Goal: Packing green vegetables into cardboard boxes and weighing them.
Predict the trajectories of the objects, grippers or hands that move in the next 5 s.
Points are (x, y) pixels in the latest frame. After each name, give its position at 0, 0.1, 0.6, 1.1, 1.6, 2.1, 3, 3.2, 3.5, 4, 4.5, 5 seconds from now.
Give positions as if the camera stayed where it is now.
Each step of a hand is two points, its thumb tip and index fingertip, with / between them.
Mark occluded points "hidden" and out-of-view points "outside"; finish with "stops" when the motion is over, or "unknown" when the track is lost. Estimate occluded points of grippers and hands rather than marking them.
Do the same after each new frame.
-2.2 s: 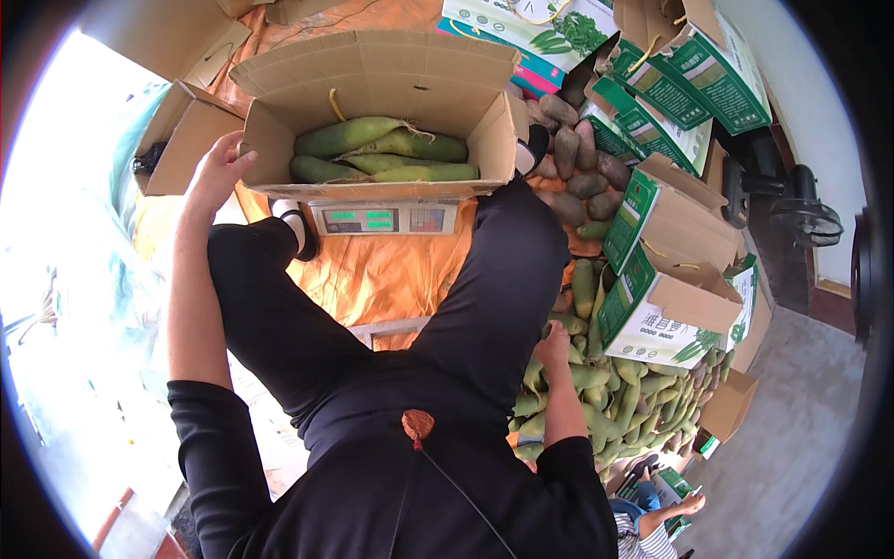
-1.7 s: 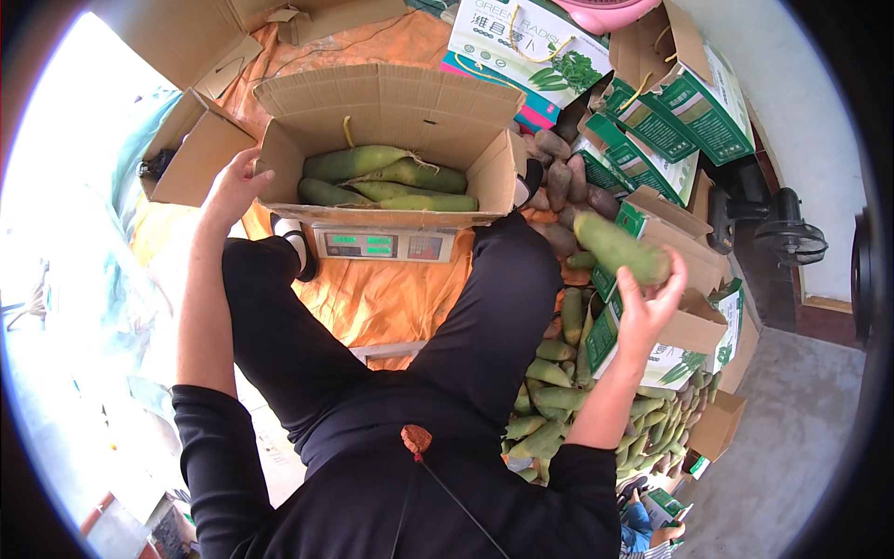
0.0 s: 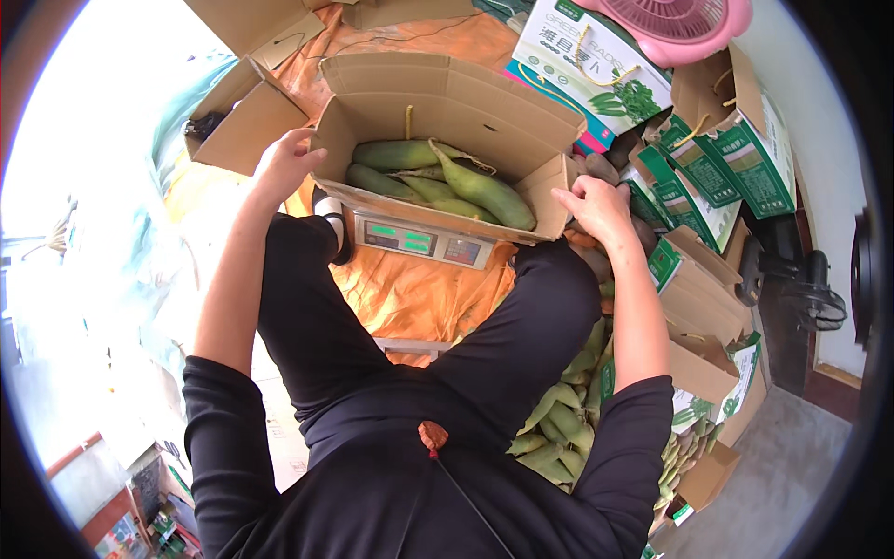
open cardboard radish box: (440, 157) (440, 157) (444, 148) (347, 133) (193, 264) (265, 417) hidden hidden hidden hidden hidden hidden
open cardboard radish box with green tabs: (691, 380) (691, 380) (691, 380) (691, 380) (691, 380) (691, 380) (691, 380) (691, 380) (693, 386) (684, 391) (703, 379) (647, 125)
left hand: (321, 151)/(311, 131) (322, 152)/(313, 132) (338, 146)/(323, 149) (259, 170)/(256, 172) (157, 323)/(158, 321) (201, 409)/(202, 407) (195, 223)/(197, 211) (310, 182)/(318, 168) (380, 178)/(390, 162) (386, 174)/(393, 162) (388, 180)/(393, 169) (372, 181)/(376, 166)
right hand: (559, 192)/(580, 198) (551, 189)/(568, 194) (558, 182)/(565, 188) (476, 107)/(500, 110) (253, 207)/(271, 197) (269, 372)/(275, 363) (563, 192)/(564, 188) (645, 269)/(642, 266) (677, 339)/(678, 332) (669, 376)/(667, 372) (663, 368)/(673, 369) (549, 177)/(560, 176)

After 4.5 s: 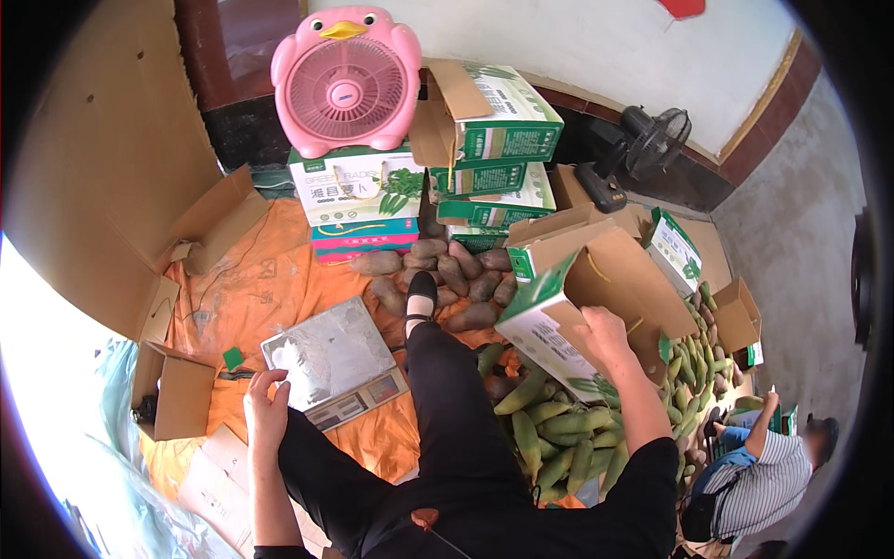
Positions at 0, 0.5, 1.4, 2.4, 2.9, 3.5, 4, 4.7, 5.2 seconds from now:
open cardboard radish box with green tabs: (594, 310) (363, 247) (314, 338) (321, 341) (312, 351) stops
green radish: hidden hidden hidden (562, 395) (548, 376) (437, 289) (338, 370) (370, 363) (370, 363)
left hand: (285, 386)/(283, 377) (276, 393)/(272, 382) (265, 399)/(262, 387) (312, 401)/(306, 394) (311, 405)/(310, 396) (302, 405)/(303, 399) stops
right hand: (577, 330)/(585, 323) (359, 315)/(364, 308) (376, 328)/(374, 313) (536, 393)/(542, 374) (559, 410)/(576, 389) (467, 327)/(465, 288) (352, 357)/(344, 346) (535, 400)/(547, 378) (559, 436)/(572, 414)

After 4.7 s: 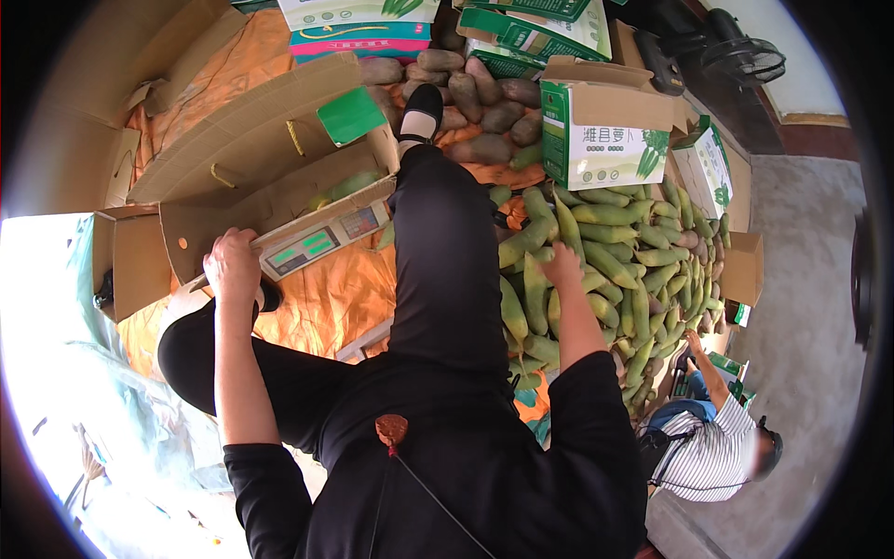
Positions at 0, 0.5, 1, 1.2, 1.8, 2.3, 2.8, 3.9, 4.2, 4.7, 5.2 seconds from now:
green radish: (349, 187) (349, 187) (349, 187) (349, 187) (349, 187) (344, 200) (310, 199) (328, 201) stops
green radish: hidden (560, 305) (583, 223) (551, 133) (285, 167) (271, 188) stops
green radish: hidden hidden hidden hidden hidden hidden hidden (562, 233) (560, 227) (534, 143) (302, 169)
left hand: (256, 249)/(255, 239) (259, 248)/(259, 238) (261, 252)/(268, 246) (260, 251)/(268, 244) (266, 253)/(271, 249) (272, 255)/(276, 255) (267, 250)/(272, 248) (259, 250)/(256, 241) (259, 248)/(261, 241) stops
right hand: (537, 267)/(555, 245) (552, 315)/(570, 293) (586, 232)/(605, 207) (576, 167)/(607, 111) (293, 177)/(282, 154) (380, 202)/(378, 182) (354, 191)/(351, 180) (534, 277)/(530, 270) (532, 249)/(537, 247) (622, 135)/(584, 127) (270, 163)/(288, 149)

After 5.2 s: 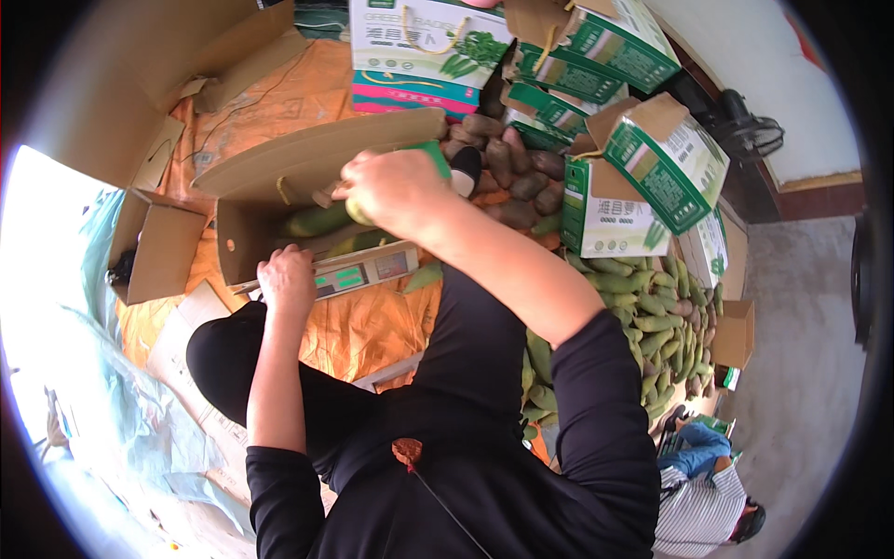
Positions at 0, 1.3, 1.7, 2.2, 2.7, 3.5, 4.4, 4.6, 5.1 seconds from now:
green radish: hidden (560, 297) (564, 293) (520, 179) (332, 250) stops
green radish: hidden hidden hidden hidden hidden (565, 334) (553, 239) (512, 176) (305, 198)
left hand: (304, 271)/(308, 267) (305, 278)/(305, 262) (242, 267)/(235, 232) (232, 273)/(225, 272) (226, 269)/(223, 273) stops
right hand: (348, 196)/(364, 186) (556, 312)/(558, 307) (599, 280)/(588, 283) (627, 168)/(585, 170) (342, 184)/(336, 177) (553, 355)/(574, 344) (546, 281)/(551, 254) (520, 236)/(525, 186) (354, 180)/(351, 135)

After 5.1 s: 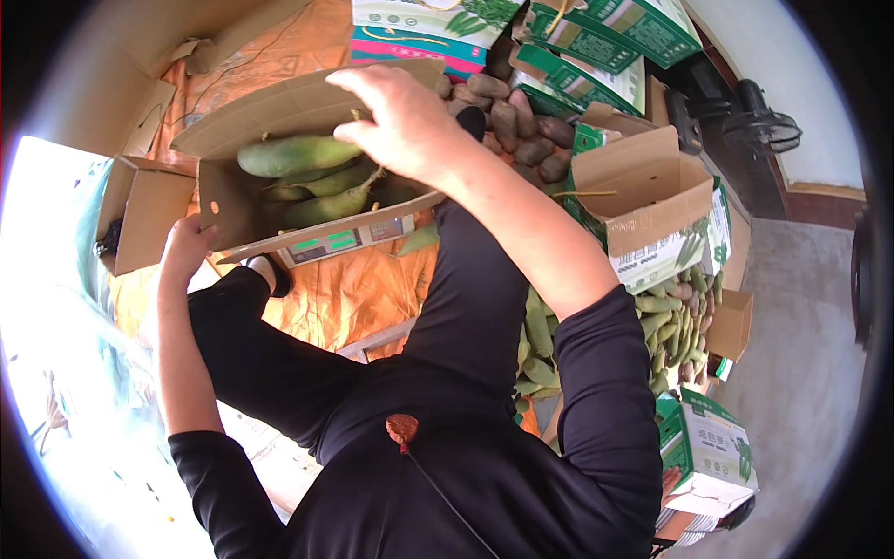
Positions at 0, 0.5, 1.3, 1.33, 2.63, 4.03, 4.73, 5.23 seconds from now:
green radish: (296, 155) (307, 169) stops
green radish: hidden hidden hidden hidden hidden hidden (582, 209) (416, 123)
right hand: (345, 134)/(344, 85) (532, 250)/(536, 243) (526, 323)/(543, 299) (527, 322)/(544, 299) (393, 160)/(387, 125) (507, 253)/(509, 236) (584, 217)/(602, 207) (410, 141)/(427, 93)

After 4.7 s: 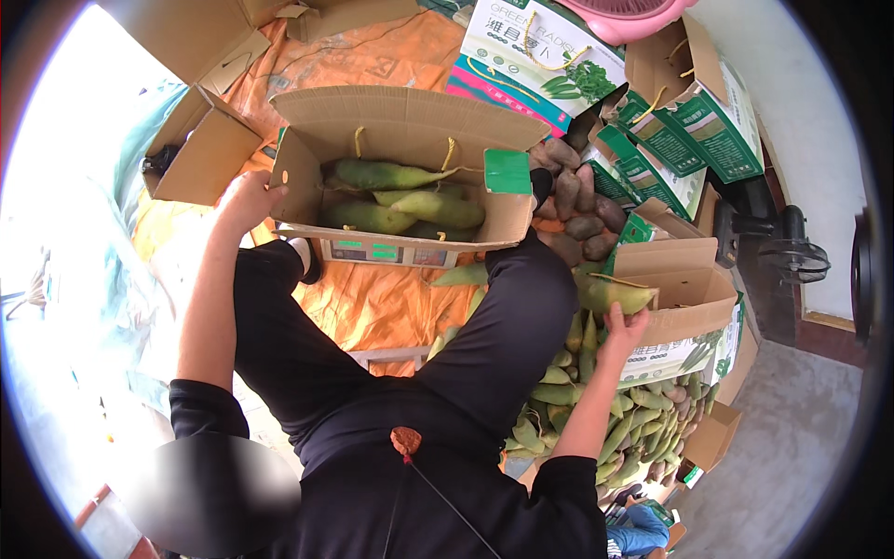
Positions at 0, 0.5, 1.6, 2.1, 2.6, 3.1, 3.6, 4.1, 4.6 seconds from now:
open cardboard radish box with green tabs: (405, 175) (405, 175) (405, 175) (401, 176) (394, 175) (386, 156) (217, 166) (189, 346) (259, 452)
green radish: (612, 293) (494, 168) (376, 194) (376, 194) (376, 194) (376, 194) (376, 194) (376, 194) hidden
left hand: (281, 193)/(269, 194) (283, 193)/(274, 188) (283, 186)/(275, 179) (287, 170)/(282, 161) (296, 169)/(295, 160) (288, 153)/(275, 147) (135, 208)/(146, 200) (146, 389)/(148, 381) (205, 444)/(210, 445)
right hand: (615, 303)/(633, 298) (507, 193)/(532, 154) (539, 186)/(542, 173) (526, 190)/(539, 180) (505, 181)/(509, 173) (517, 157)/(517, 151) (345, 82)/(362, 71) (210, 312)/(217, 283) (225, 410)/(225, 396)

